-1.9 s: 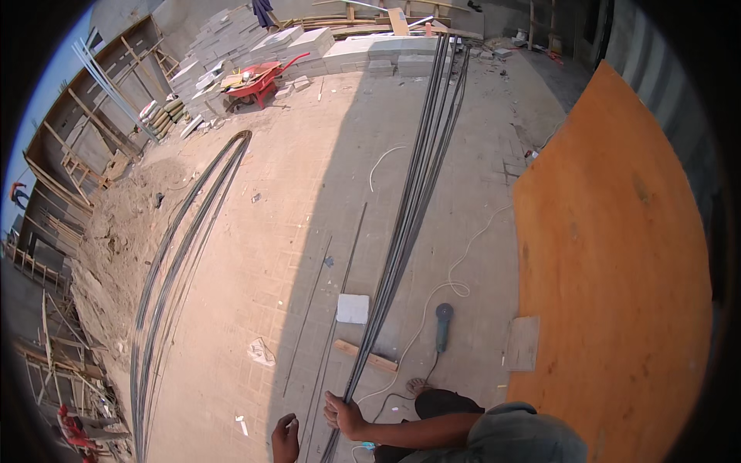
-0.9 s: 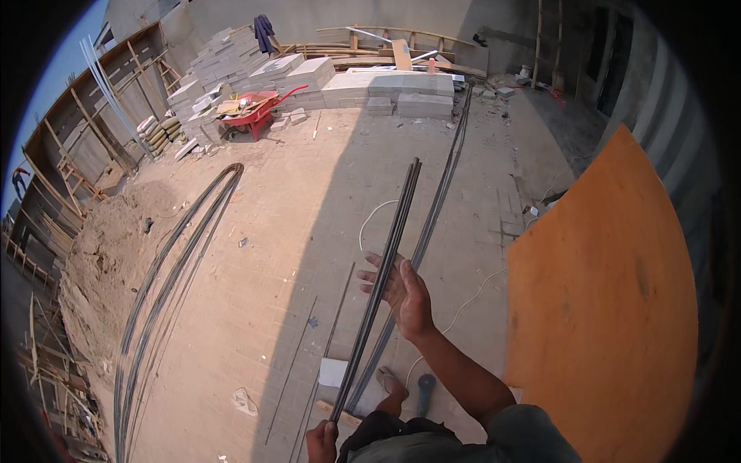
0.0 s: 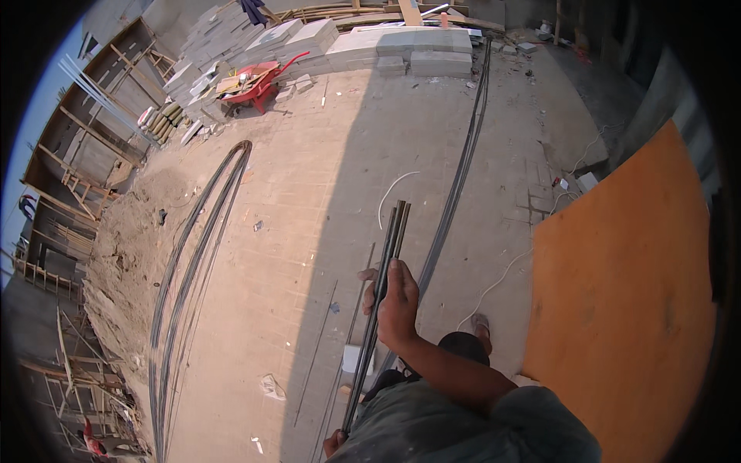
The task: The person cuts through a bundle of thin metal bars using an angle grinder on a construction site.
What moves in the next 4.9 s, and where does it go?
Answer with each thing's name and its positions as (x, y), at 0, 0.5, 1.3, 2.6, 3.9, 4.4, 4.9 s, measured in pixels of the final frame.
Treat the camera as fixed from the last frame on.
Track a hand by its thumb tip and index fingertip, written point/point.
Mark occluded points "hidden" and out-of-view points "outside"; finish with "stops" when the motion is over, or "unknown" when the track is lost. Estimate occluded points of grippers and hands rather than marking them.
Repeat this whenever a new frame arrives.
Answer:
bundle of long thin metal bars: (369, 341) (368, 349) (395, 323) (473, 38) outside outside (495, 22)
left hand: (341, 429)/(348, 438) (341, 423)/(346, 433) (358, 409)/(359, 421) (471, 52)/(471, 62) (488, 7)/(490, 12) (497, 3)/(496, 5) (498, 33)/(496, 34)
right hand: (393, 261)/(377, 272) (399, 263)/(380, 277) (400, 232)/(410, 258) outside outside outside (492, 10)/(496, 12)

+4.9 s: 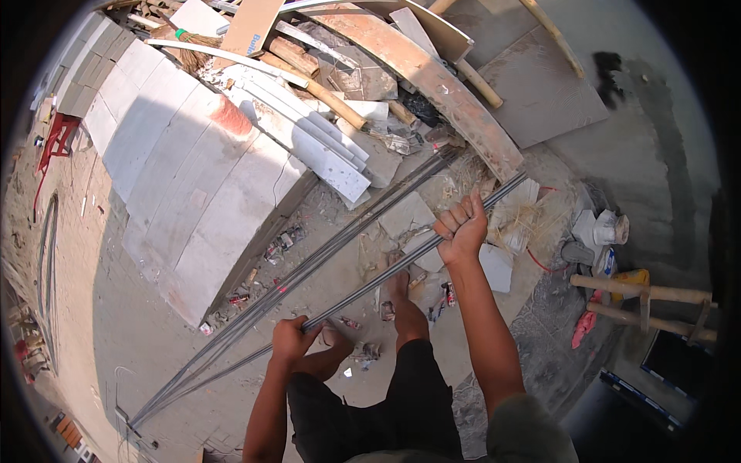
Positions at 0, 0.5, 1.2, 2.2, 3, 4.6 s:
bundle of long thin metal bars: (353, 296) (356, 237) (391, 192) (386, 192) (300, 264) (160, 362)
left hand: (320, 325)/(304, 330) (324, 271)/(315, 275) (360, 228)/(353, 228) (352, 227)/(347, 229) (361, 227)/(361, 220) (314, 392)/(305, 384)
right hand: (477, 187)/(472, 218) (407, 182)/(406, 196) (433, 145)/(431, 154) (424, 149)/(416, 155) (435, 162)/(436, 166) (351, 351)/(359, 342)

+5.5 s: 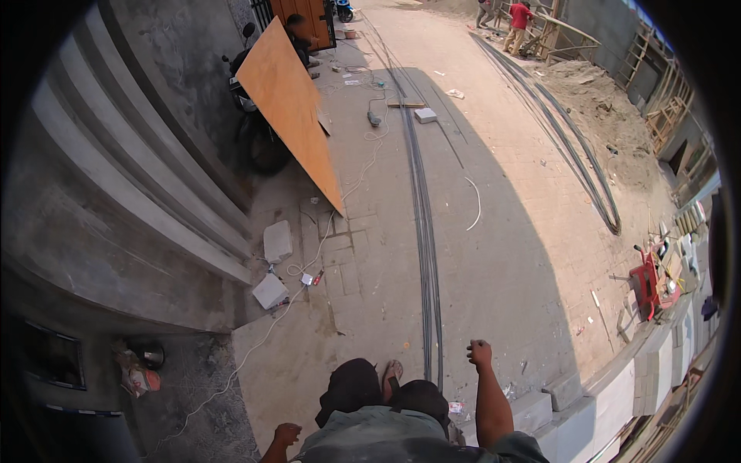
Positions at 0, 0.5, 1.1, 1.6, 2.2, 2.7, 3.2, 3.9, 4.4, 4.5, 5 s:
bundle of long thin metal bars: (419, 191) (419, 191) (419, 191) (419, 191) (419, 191) (419, 191) (419, 191) (405, 107) (410, 108) stops
left hand: (303, 427)/(303, 425) (328, 266)/(327, 270) (337, 158)/(336, 162) (319, 107)/(318, 110) (351, 48)/(351, 50) (367, 46)/(368, 49) (392, 77)/(397, 78) (403, 101)/(406, 103) (407, 102)/(410, 103) stops
right hand: (472, 341)/(470, 345) (457, 261)/(458, 266) (434, 139)/(436, 145) (409, 98)/(412, 102) (382, 88)/(384, 92) (385, 67)/(386, 72) (387, 92)/(392, 94) (404, 113)/(408, 113) (409, 112)/(413, 113) (409, 110)/(414, 111) (402, 102)/(405, 104)

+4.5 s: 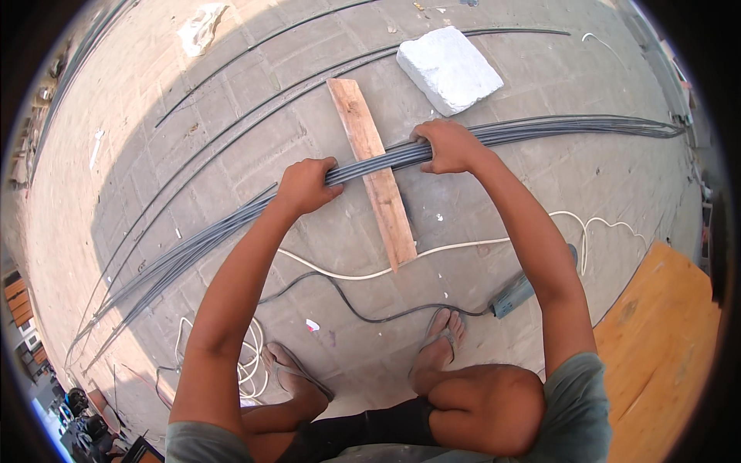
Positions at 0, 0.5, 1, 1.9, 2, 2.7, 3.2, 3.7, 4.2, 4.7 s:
teal corded angle grinder: (523, 286) (523, 286) (530, 269) (532, 264) (515, 254) (520, 222) (506, 199) (474, 203) (453, 198) (448, 191)
left hand: (340, 188)/(330, 175) (348, 180)/(322, 174) (351, 181)/(329, 170) (463, 330)/(465, 298) (455, 327)/(448, 295) (468, 307)/(466, 255) (452, 285)/(456, 247) (320, 199)/(309, 176) (325, 192)/(305, 183) (325, 192)/(306, 187)
right hand: (420, 161)/(418, 141) (431, 200)/(436, 179) (516, 270)/(521, 278) (536, 243)/(502, 195) (522, 232)/(504, 191) (521, 195)/(509, 184) (503, 185)/(494, 173) (461, 205)/(467, 201) (442, 211)/(451, 199) (438, 204)/(449, 194)

